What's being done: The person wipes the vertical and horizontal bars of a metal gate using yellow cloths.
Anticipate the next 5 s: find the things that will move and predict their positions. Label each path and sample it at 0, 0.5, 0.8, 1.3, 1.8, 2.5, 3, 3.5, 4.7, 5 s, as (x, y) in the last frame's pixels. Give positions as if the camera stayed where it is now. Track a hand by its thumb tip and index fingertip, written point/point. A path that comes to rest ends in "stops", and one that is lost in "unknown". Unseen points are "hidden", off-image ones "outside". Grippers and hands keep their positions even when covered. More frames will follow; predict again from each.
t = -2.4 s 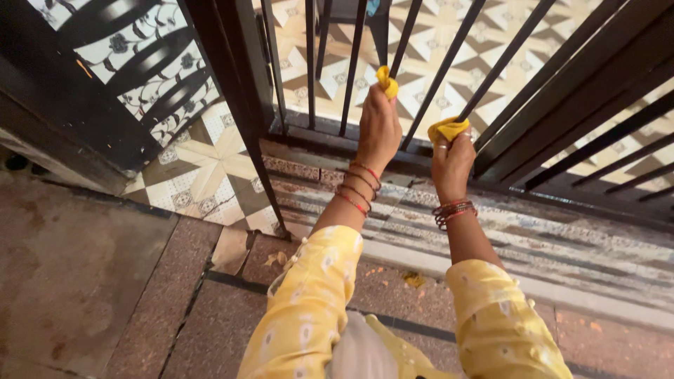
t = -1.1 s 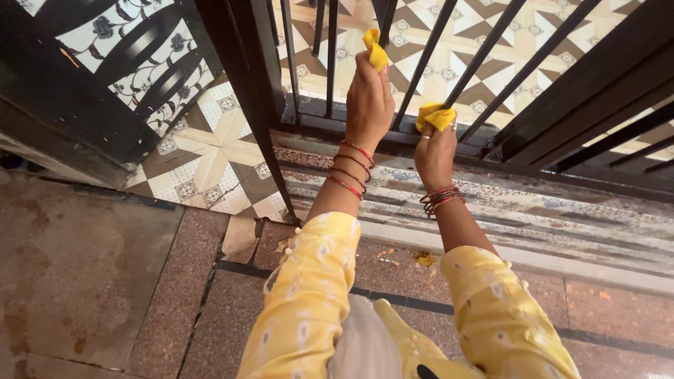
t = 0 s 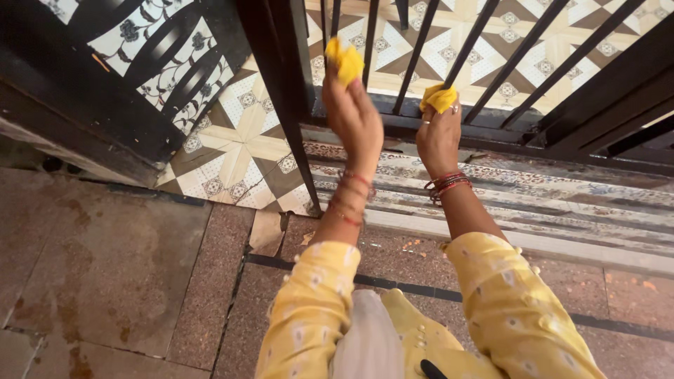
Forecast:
small yellow cloth: (345, 62) (356, 70) (321, 97) (332, 76) (354, 86) (357, 101) (368, 103) (378, 101) (401, 109) (397, 112)
larger yellow cloth: (439, 99) (434, 103) (438, 101) (437, 102) (445, 114) (414, 105) (440, 107) (437, 120) (469, 116) (468, 120)
left hand: (356, 79)/(343, 57) (366, 83)/(359, 67) (328, 104)/(318, 87) (339, 93)/(321, 68) (345, 101)/(346, 77) (352, 108)/(348, 98) (380, 115)/(379, 94) (381, 116)/(377, 103) (406, 124)/(407, 109) (400, 125)/(405, 111)
right hand: (429, 105)/(432, 96) (423, 109)/(433, 91) (425, 109)/(433, 93) (426, 110)/(433, 95) (437, 123)/(443, 103) (408, 122)/(400, 101) (436, 128)/(433, 104) (437, 136)/(427, 116) (461, 135)/(465, 109) (465, 137)/(464, 114)

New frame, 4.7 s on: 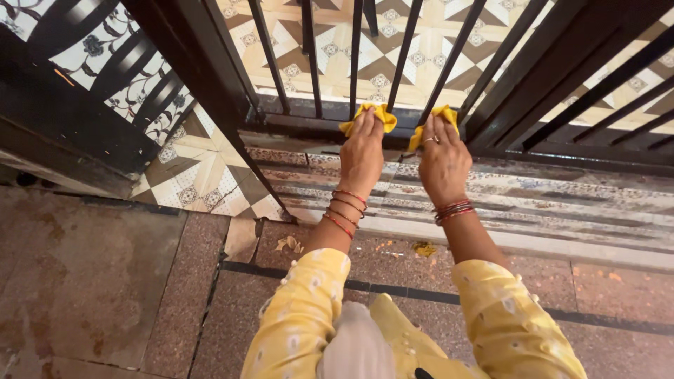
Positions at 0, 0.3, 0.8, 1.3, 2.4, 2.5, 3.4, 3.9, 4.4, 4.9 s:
small yellow cloth: (371, 117) (367, 119) (369, 74) (391, 96) (372, 119) (371, 119) (331, 110) (332, 110) (348, 110) (334, 105)
larger yellow cloth: (436, 122) (436, 126) (488, 103) (456, 112) (426, 123) (433, 130) (427, 134) (420, 149) (372, 136) (425, 148)
left hand: (376, 131)/(377, 116) (370, 132)/(375, 118) (376, 92)/(377, 80) (393, 99)/(383, 103) (380, 133)/(372, 108) (379, 133)/(371, 109) (341, 130)/(337, 109) (348, 125)/(346, 125) (350, 124)/(346, 118) (341, 118)/(339, 117)
right hand: (429, 141)/(431, 116) (434, 143)/(431, 120) (491, 106)/(510, 84) (451, 130)/(464, 107) (429, 134)/(428, 121) (440, 148)/(432, 121) (430, 142)/(431, 130) (421, 164)/(420, 136) (332, 149)/(334, 129) (421, 166)/(416, 144)

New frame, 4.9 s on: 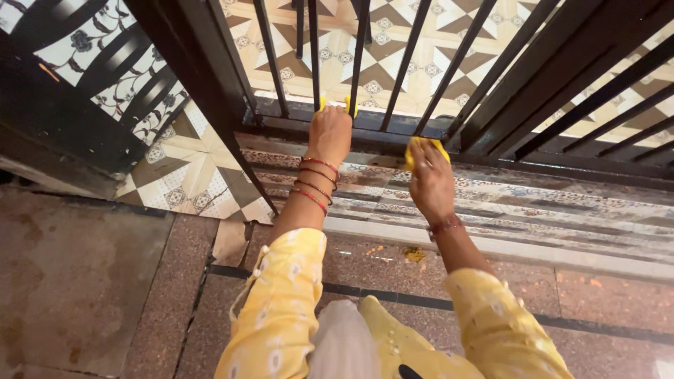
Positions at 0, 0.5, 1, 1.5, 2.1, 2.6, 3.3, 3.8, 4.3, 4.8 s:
small yellow cloth: (337, 105) (338, 105) (331, 106) (344, 110) (334, 69) (342, 82) (278, 81) (314, 55) (304, 104) (286, 109)
larger yellow cloth: (424, 151) (452, 123) (437, 129) (428, 116) (422, 95) (407, 108) (395, 104) (377, 105) (395, 127) (387, 136)
left hand: (343, 118)/(341, 117) (341, 118)/(340, 118) (340, 118)/(334, 111) (353, 121)/(346, 103) (344, 89)/(333, 73) (351, 89)/(341, 86) (285, 92)/(265, 72) (319, 68)/(311, 57) (306, 113)/(308, 104) (282, 115)/(288, 95)
right hand: (420, 168)/(416, 146) (452, 128)/(471, 106) (442, 132)/(457, 112) (431, 123)/(442, 104) (424, 102)/(439, 72) (408, 115)/(414, 99) (399, 109)/(406, 85) (378, 105)/(380, 96) (401, 141)/(403, 114) (388, 155)/(384, 133)

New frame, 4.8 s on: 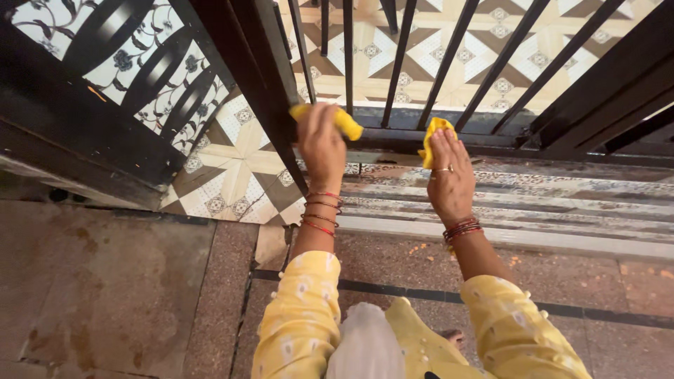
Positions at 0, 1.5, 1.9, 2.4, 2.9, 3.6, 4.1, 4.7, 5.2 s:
small yellow cloth: (332, 120) (310, 145) (299, 63) (310, 98) (314, 128) (333, 137) (297, 144) (301, 106) (344, 76)
larger yellow cloth: (436, 138) (509, 153) (549, 89) (525, 121) (449, 144) (377, 119) (525, 164) (522, 113) (525, 78)
left hand: (328, 126)/(333, 106) (301, 142)/(290, 126) (312, 68)/(308, 61) (321, 103)/(318, 100) (318, 139)/(315, 133) (341, 151)/(339, 132) (306, 152)/(297, 141) (309, 109)/(309, 112) (353, 83)/(336, 64)
right hand: (438, 156)/(434, 135) (506, 160)/(510, 140) (553, 99)/(591, 82) (525, 131)/(542, 110) (419, 169)/(422, 134) (372, 149)/(366, 128) (514, 176)/(524, 158) (522, 125)/(542, 104) (514, 104)/(543, 73)

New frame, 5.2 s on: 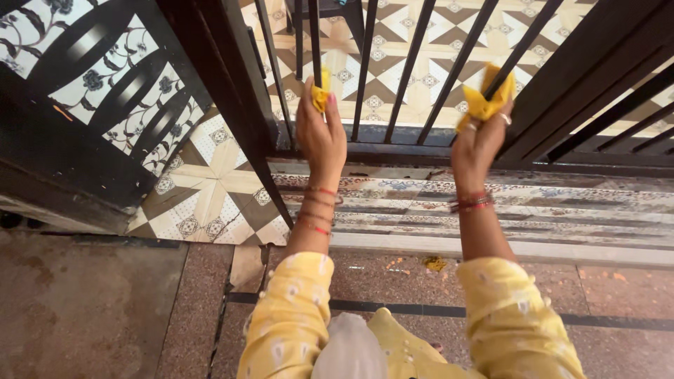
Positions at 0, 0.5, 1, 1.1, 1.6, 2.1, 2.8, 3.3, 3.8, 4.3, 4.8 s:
small yellow cloth: (320, 94) (320, 96) (318, 96) (317, 95) (326, 97) (325, 101) (327, 105) (332, 103) (335, 105) (325, 109) (314, 120)
larger yellow cloth: (485, 99) (459, 116) (453, 103) (436, 89) (422, 125) (412, 84) (389, 129) (362, 77) (364, 121) (499, 158) (469, 147)
left hand: (329, 101)/(312, 83) (333, 80)/(337, 107) (331, 77)/(335, 99) (330, 79)/(335, 94) (341, 82)/(342, 105) (338, 87)/(340, 107) (341, 90)/(342, 111) (347, 96)/(341, 117) (348, 94)/(345, 115) (337, 97)/(340, 112) (302, 104)/(311, 112)
right hand: (477, 122)/(501, 95) (465, 125)/(491, 98) (446, 118)/(456, 89) (446, 94)/(459, 68) (429, 135)/(444, 108) (403, 104)/(420, 79) (402, 142)/(403, 121) (360, 93)/(372, 75) (365, 134)/(369, 112) (516, 158)/(522, 145) (486, 158)/(486, 154)

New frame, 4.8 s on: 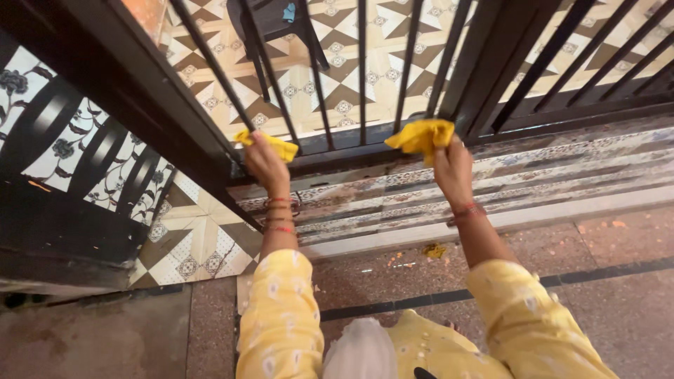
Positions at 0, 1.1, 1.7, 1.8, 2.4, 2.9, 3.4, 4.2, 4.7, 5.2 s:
small yellow cloth: (270, 145) (525, 70) (534, 42) (533, 46) (528, 55) (538, 54) (541, 56) (540, 44) stops
larger yellow cloth: (423, 137) (525, 91) (597, 30) (583, 51) (608, 102) (651, 40) outside (641, 93) outside (658, 70)
left hand: (254, 134)/(266, 138) (564, 80)/(543, 68) (539, 43)/(517, 31) (530, 35)/(515, 41) (528, 31)/(517, 48) (539, 35)/(530, 47) (542, 40)/(531, 54) (540, 23)/(529, 40) (539, 21)/(523, 34) (540, 19)/(519, 28)
right hand: (441, 144)/(441, 140) (532, 107)/(534, 96) (602, 37)/(617, 13) (588, 50)/(606, 27) (619, 102)/(621, 85) (665, 40)/outside outside (652, 99)/(645, 87) outside (661, 76)/(662, 54)

